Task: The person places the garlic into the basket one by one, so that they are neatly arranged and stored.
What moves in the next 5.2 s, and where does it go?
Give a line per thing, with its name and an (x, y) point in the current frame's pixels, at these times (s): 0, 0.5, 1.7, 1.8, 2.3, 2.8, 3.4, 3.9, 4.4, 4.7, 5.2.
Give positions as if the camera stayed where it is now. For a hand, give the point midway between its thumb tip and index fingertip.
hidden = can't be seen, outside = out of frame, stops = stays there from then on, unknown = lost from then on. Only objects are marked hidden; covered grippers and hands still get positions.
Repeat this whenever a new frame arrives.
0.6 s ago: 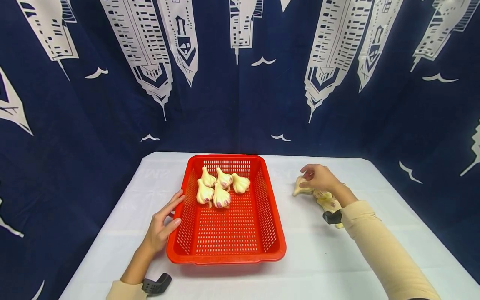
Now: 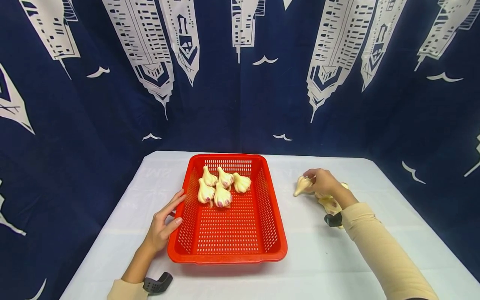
white garlic bulb: (304, 184) (304, 183) (305, 177) (304, 176) (301, 171) (297, 168) (288, 166) (275, 166) (260, 165) (253, 168) (246, 175)
right hand: (310, 183) (310, 182) (310, 178) (310, 177) (306, 168) (302, 167) (292, 163) (280, 165) (265, 165) (258, 167) (251, 176)

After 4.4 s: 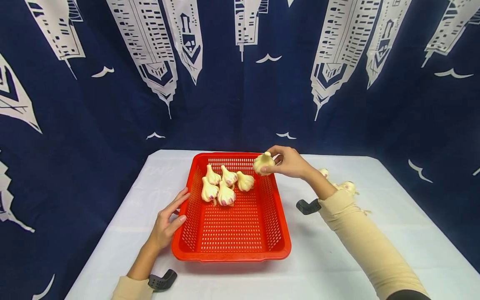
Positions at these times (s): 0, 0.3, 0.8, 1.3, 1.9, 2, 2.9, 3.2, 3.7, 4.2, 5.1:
white garlic bulb: (263, 164) (256, 166) (249, 174) (250, 184) (245, 193) (245, 194) (241, 197) stops
right hand: (268, 164) (261, 166) (255, 175) (256, 183) (250, 191) (249, 193) (250, 191) (253, 186) (266, 181) (279, 178) (317, 183)

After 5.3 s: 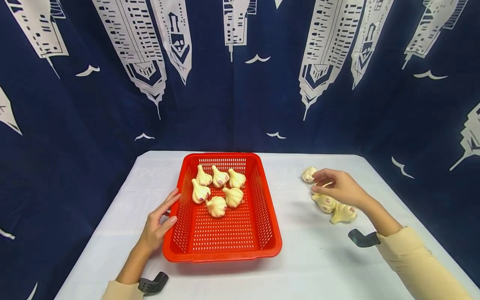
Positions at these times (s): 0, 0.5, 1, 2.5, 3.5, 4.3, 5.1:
white garlic bulb: (344, 213) (344, 213) (344, 213) (344, 215) (348, 215) (335, 198) (309, 194)
right hand: (317, 184) (333, 194) (345, 207) (348, 215) (355, 217) (341, 199) (315, 192)

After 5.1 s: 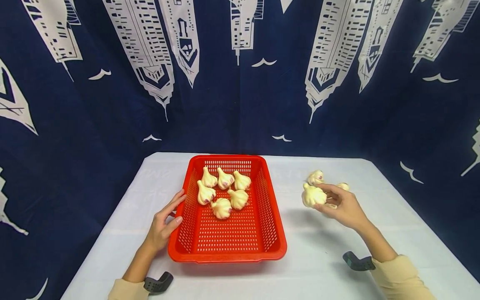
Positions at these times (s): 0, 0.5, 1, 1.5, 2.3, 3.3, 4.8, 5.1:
white garlic bulb: (313, 197) (304, 192) (296, 189) (283, 186) (262, 189) (232, 192) (210, 224) (209, 218)
right hand: (321, 196) (311, 192) (302, 188) (287, 186) (268, 189) (239, 192) (220, 224) (217, 218)

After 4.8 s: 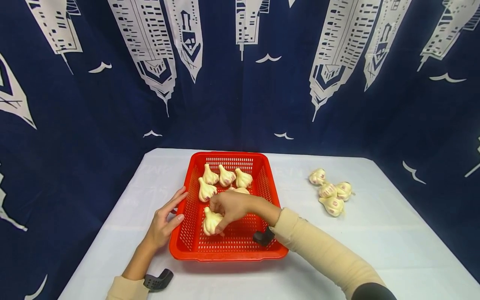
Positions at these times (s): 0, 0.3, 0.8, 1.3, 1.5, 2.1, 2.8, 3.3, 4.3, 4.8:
white garlic bulb: (212, 223) (211, 216) (209, 208) stops
right hand: (222, 223) (218, 216) (216, 208) (214, 210) (212, 210) (213, 209) (217, 209) (224, 198) (265, 185) (287, 183)

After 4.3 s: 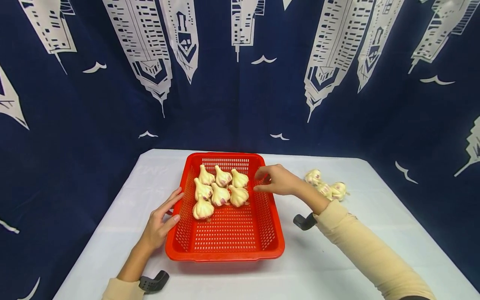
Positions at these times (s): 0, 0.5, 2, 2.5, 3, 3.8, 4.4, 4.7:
white garlic bulb: (327, 206) (327, 206) (327, 206) (328, 206) (328, 205) (328, 206) (325, 201) (321, 198)
right hand: (261, 185) (282, 183) (328, 200) (331, 203) (331, 206) (333, 209) (329, 202) (326, 198)

